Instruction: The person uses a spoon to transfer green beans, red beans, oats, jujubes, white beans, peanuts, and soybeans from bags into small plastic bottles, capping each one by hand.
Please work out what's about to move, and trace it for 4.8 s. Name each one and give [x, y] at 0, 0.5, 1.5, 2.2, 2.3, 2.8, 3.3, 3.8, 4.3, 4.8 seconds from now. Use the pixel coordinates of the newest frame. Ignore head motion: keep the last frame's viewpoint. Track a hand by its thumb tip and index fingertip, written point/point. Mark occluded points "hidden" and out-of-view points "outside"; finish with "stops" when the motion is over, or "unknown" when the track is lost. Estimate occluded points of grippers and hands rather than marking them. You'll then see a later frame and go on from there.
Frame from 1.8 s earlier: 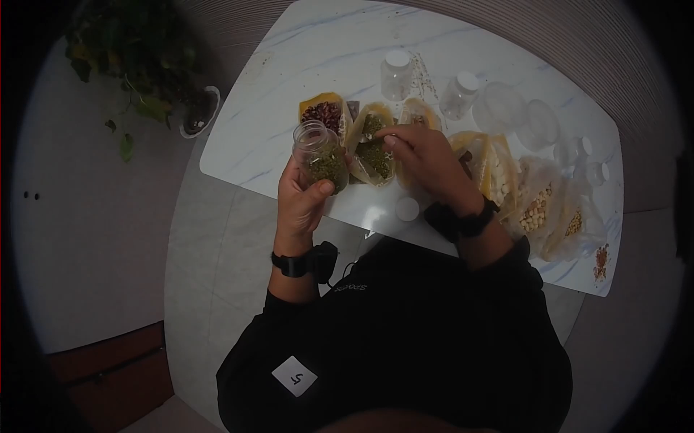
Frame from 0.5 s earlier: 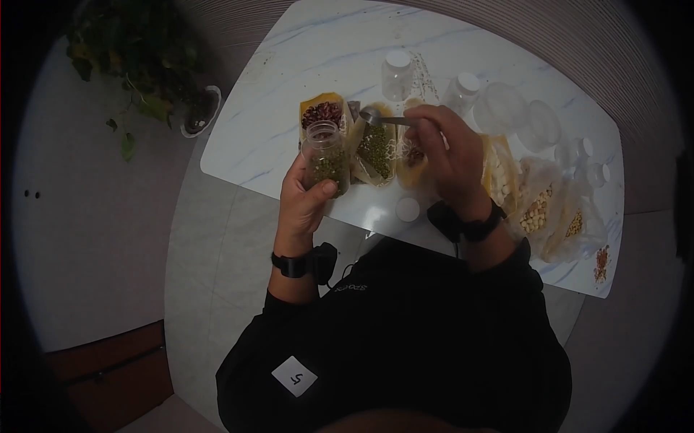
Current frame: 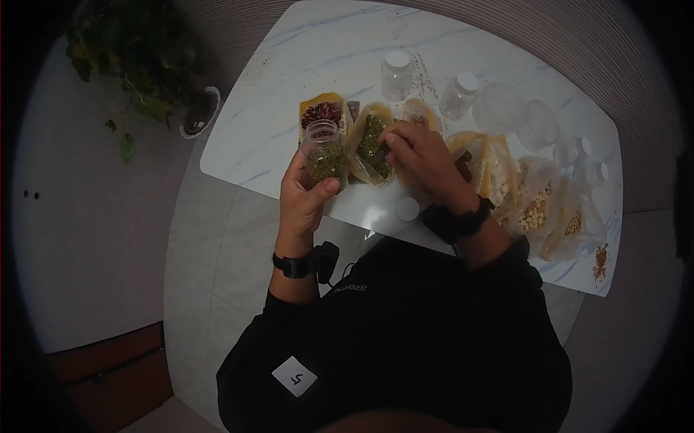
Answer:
clear plastic bottle of green beans: [325, 158] [335, 158] [329, 160] [336, 176] stops
metal measuring spoon: [381, 152] [400, 121] [389, 128] [390, 140] [399, 131] [359, 149] [383, 141] [385, 149] [400, 120] [360, 145]
left hand: [340, 180]/[323, 136] [351, 182]/[332, 143] [342, 182]/[330, 138] [343, 199]/[338, 155] [345, 199]/[338, 156] [341, 197]/[338, 155] [339, 195]/[337, 152] [339, 196]/[336, 153] [351, 195]/[339, 154] [344, 193]/[336, 151]
right hand: [390, 136]/[385, 141] [441, 100]/[424, 103] [411, 120]/[403, 112] [416, 116]/[405, 123] [430, 109]/[415, 114] [404, 143]/[391, 138] [401, 130]/[399, 126] [397, 130]/[388, 138] [441, 102]/[425, 104] [397, 145]/[386, 134]

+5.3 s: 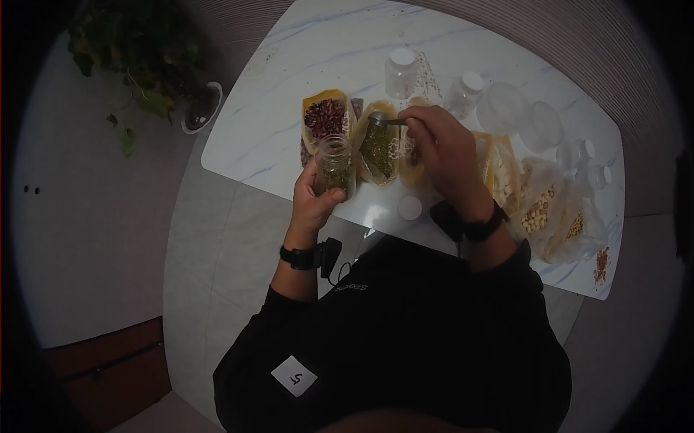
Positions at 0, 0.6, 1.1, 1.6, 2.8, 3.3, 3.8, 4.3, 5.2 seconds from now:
metal measuring spoon: [390, 121] [385, 158] [401, 128] [377, 137] [386, 147] [400, 116] [362, 146] [379, 125] [383, 157]
left hand: [341, 189]/[335, 148] [342, 190]/[336, 147] [350, 191]/[340, 147] [356, 193]/[344, 149] [341, 188]/[335, 148] [353, 193]/[343, 150] stops
right hand: [410, 124]/[405, 115] [395, 140]/[392, 147] [435, 106]/[420, 113] [421, 123]/[404, 122] [401, 129]/[393, 138] [448, 99]/[429, 101] [404, 148]/[395, 138] [396, 137]/[393, 128] [392, 140]/[390, 143]

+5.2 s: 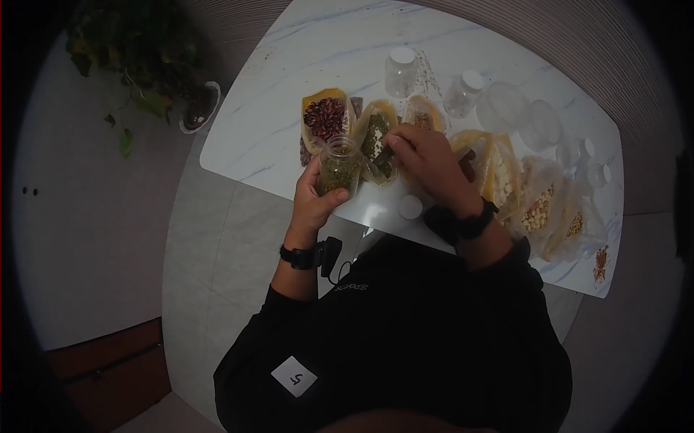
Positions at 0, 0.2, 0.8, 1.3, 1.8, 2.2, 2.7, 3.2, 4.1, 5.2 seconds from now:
metal measuring spoon: [384, 156] [388, 148] [400, 118] [356, 147] [394, 128] [383, 153] [400, 129] [377, 138] [387, 158] [379, 133]
right hand: [393, 138]/[390, 141] [400, 130]/[394, 138] [447, 100]/[428, 103] [396, 155]/[386, 144] [421, 115]/[413, 113] [394, 135]/[389, 140] [430, 108]/[416, 114] [422, 124]/[406, 119] [398, 137]/[397, 141] [425, 129]/[409, 121]

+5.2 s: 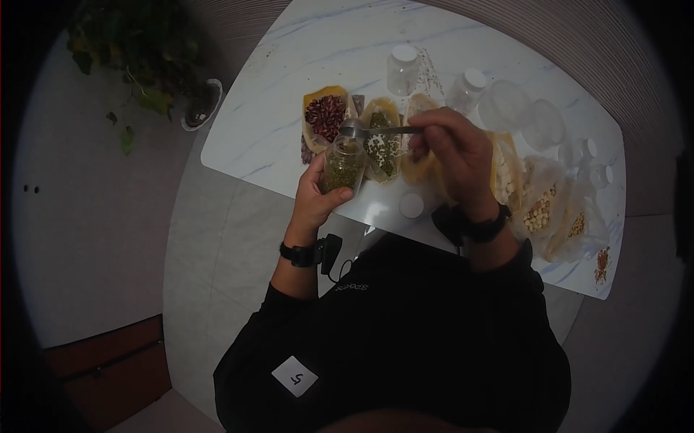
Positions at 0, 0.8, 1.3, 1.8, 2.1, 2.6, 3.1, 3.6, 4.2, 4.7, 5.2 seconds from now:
clear plastic bottle of green beans: [344, 166] [344, 167] [344, 166] [342, 166] [344, 172] [386, 207] [398, 215] [398, 205] [316, 106] [330, 57] [334, 66]
white bottle cap: [412, 205] [412, 205] [412, 205] [404, 209] [401, 214] [409, 198] [432, 209] [430, 196] [294, 61] [329, 39] [328, 50]
metal measuring spoon: [381, 131] [380, 148] stops
left hand: [353, 191]/[344, 145] [352, 191]/[343, 145] [352, 192]/[344, 145] [352, 191]/[343, 148] [355, 196]/[342, 152] [390, 242]/[397, 181] [404, 251]/[409, 188] [405, 239]/[411, 181] [311, 132]/[328, 60] [345, 69]/[337, 41] [340, 39]/[301, 1]
right hand: [427, 127]/[410, 120] [392, 165]/[394, 150] [402, 194]/[408, 181] [402, 223]/[410, 196] [408, 222]/[406, 196] [420, 218]/[408, 177] [434, 233]/[426, 178] [445, 220]/[430, 178] [461, 187]/[448, 146] [459, 174]/[452, 149] [461, 167]/[456, 146]

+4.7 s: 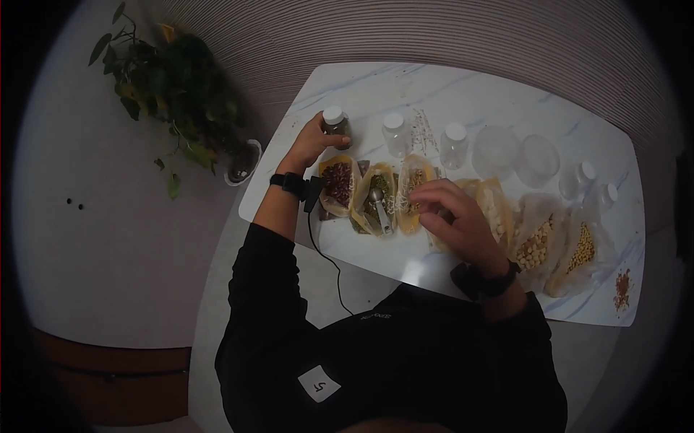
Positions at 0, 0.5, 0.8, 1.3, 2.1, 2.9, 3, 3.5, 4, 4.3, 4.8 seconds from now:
metal measuring spoon: [381, 210] [381, 210] [381, 210] [381, 210] [381, 210] [381, 210] [381, 210] [381, 210] [376, 200] [374, 196] [340, 165]
clear plastic bottle: [397, 136] [397, 136] [398, 134] [396, 138] [383, 245] [372, 273] [356, 261] [323, 240] [293, 215] [307, 211] [311, 211]
white bottle cap: [394, 121] [394, 121] [394, 121] [376, 128] [398, 234] [398, 266] [406, 260] [356, 237] [301, 208] hidden hidden
left hand: [348, 140]/[341, 115] [335, 118]/[304, 86] [392, 144]/[394, 106] [387, 158]/[387, 120] [399, 269]/[384, 224] [366, 307]/[380, 264] [343, 301]/[375, 259] [300, 269]/[347, 235] [306, 221]/[299, 201] [325, 218]/[306, 199] [325, 217]/[305, 199]
right hand: [421, 220]/[416, 201] [422, 215]/[418, 198] [424, 208]/[419, 198] [432, 198]/[446, 162] [394, 259]/[399, 221] [410, 282]/[390, 256] [410, 279]/[393, 249] [391, 244]/[387, 218] [384, 228]/[381, 217] [371, 196]/[373, 189] [336, 158]/[341, 157]

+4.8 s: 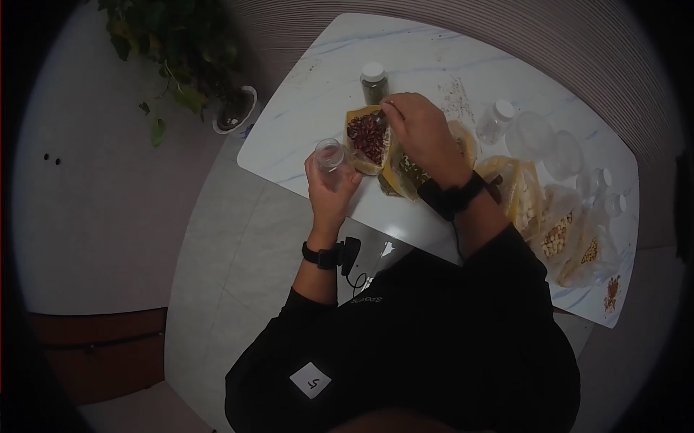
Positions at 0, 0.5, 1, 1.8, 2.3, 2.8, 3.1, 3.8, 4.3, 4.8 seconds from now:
metal measuring spoon: [381, 116] [390, 122] [385, 120] [386, 124] [398, 110] [355, 130] [383, 117] [396, 114] [362, 130] [378, 120]
clear plastic bottle: [333, 165] [344, 160] [352, 160] [342, 159] [350, 157] [339, 161] [340, 159] [346, 158] [343, 159] [339, 159]
left hand: [357, 174]/[330, 149] [367, 175]/[336, 149] [372, 175]/[340, 150] [365, 172]/[334, 148] [370, 173]/[339, 148] [362, 173]/[333, 149] [362, 173]/[333, 149] [368, 174]/[338, 149] [363, 172]/[334, 149] [362, 173]/[333, 149]
right hand: [388, 106]/[392, 106] [410, 103]/[402, 107] [408, 98]/[399, 103] [396, 114]/[393, 117] [429, 92]/[413, 96] [384, 128]/[376, 121] [395, 115]/[391, 111] [423, 99]/[410, 100] [386, 122]/[378, 116] [396, 120]/[392, 115]

